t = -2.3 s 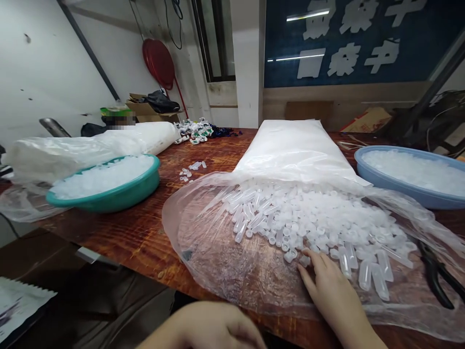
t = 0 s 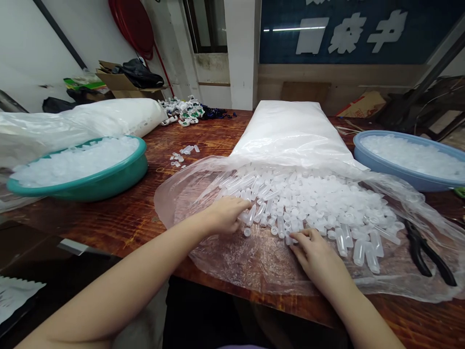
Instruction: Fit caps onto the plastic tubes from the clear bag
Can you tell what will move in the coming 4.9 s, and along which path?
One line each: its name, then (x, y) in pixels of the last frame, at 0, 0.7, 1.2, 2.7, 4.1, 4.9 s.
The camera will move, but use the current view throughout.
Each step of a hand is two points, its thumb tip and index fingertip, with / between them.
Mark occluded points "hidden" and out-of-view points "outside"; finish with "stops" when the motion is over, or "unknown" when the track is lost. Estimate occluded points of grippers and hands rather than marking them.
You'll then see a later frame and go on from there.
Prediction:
translucent plastic tube: hidden hidden hidden (276, 247) (278, 284) (285, 327)
translucent plastic tube: hidden hidden (307, 303) (284, 250) (293, 288) (304, 325)
translucent plastic tube: hidden hidden hidden hidden (309, 325) (323, 335)
small white plastic cap: hidden hidden hidden hidden (279, 276) (285, 327)
left hand: (234, 218)/(246, 212) (251, 227)/(267, 219) unknown
right hand: (296, 244)/(291, 236) (308, 244)/(300, 226) (323, 327)/(300, 309) (305, 255)/(302, 242) (336, 331)/(326, 315) (332, 348)/(315, 331)

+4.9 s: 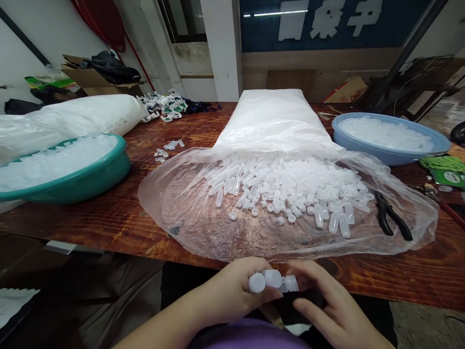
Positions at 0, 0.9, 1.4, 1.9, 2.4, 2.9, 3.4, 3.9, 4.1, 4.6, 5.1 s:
translucent plastic tube: (256, 283) (272, 288) hidden hidden hidden hidden hidden hidden hidden hidden hidden
translucent plastic tube: (272, 279) (281, 291) hidden hidden hidden hidden hidden hidden hidden hidden hidden
translucent plastic tube: (288, 284) (291, 307) hidden hidden hidden hidden hidden hidden hidden hidden hidden
translucent plastic tube: hidden hidden hidden hidden (259, 260) (263, 262) (270, 284) (272, 307) (273, 293) hidden hidden
translucent plastic tube: (219, 197) (219, 197) (219, 197) (219, 197) (219, 197) (219, 197) (219, 197) (219, 197) (219, 197) (219, 196) (234, 212)
small white plastic cap: (281, 220) (281, 222) (283, 246) (284, 245) (278, 252) (271, 260) (273, 283) (275, 307) (278, 290) hidden hidden
small white plastic cap: hidden hidden hidden hidden (287, 216) (287, 216) (287, 216) (287, 216) (286, 216) (293, 230) (286, 235)
left hand: (283, 297)/(273, 294) (296, 308)/(285, 315) (262, 268)/(267, 273) (244, 194)/(241, 192) (256, 267)/(271, 258) (259, 273)/(268, 266) (261, 289)/(272, 284) (276, 314)/(269, 316) (281, 294)/(276, 301) (214, 199)/(225, 201) (227, 219)/(230, 213)
right hand: (294, 292)/(285, 284) (287, 225)/(280, 216) (283, 248)/(286, 248) (284, 249)/(282, 242) (279, 264)/(263, 257) (274, 265)/(269, 266) (272, 267)/(275, 293) (282, 243)/(287, 252) (287, 217)/(292, 216) (292, 231)/(294, 227) (288, 242)/(283, 229)

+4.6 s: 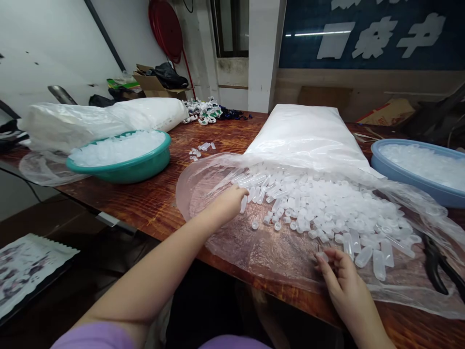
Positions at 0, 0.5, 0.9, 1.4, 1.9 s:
translucent plastic tube: (243, 204) (256, 223) (287, 277) (293, 275) (302, 298)
small white plastic cap: (321, 257) (316, 261) (315, 268) (313, 277) hidden
left hand: (243, 207)/(252, 210) (253, 229)/(256, 224) (282, 280)/(294, 279) (285, 280)/(297, 277) (295, 305)/(307, 310)
right hand: (320, 258)/(322, 254) (317, 270)/(311, 254) (316, 294)/(300, 279) (315, 280)/(305, 282) (312, 280)/(321, 324)

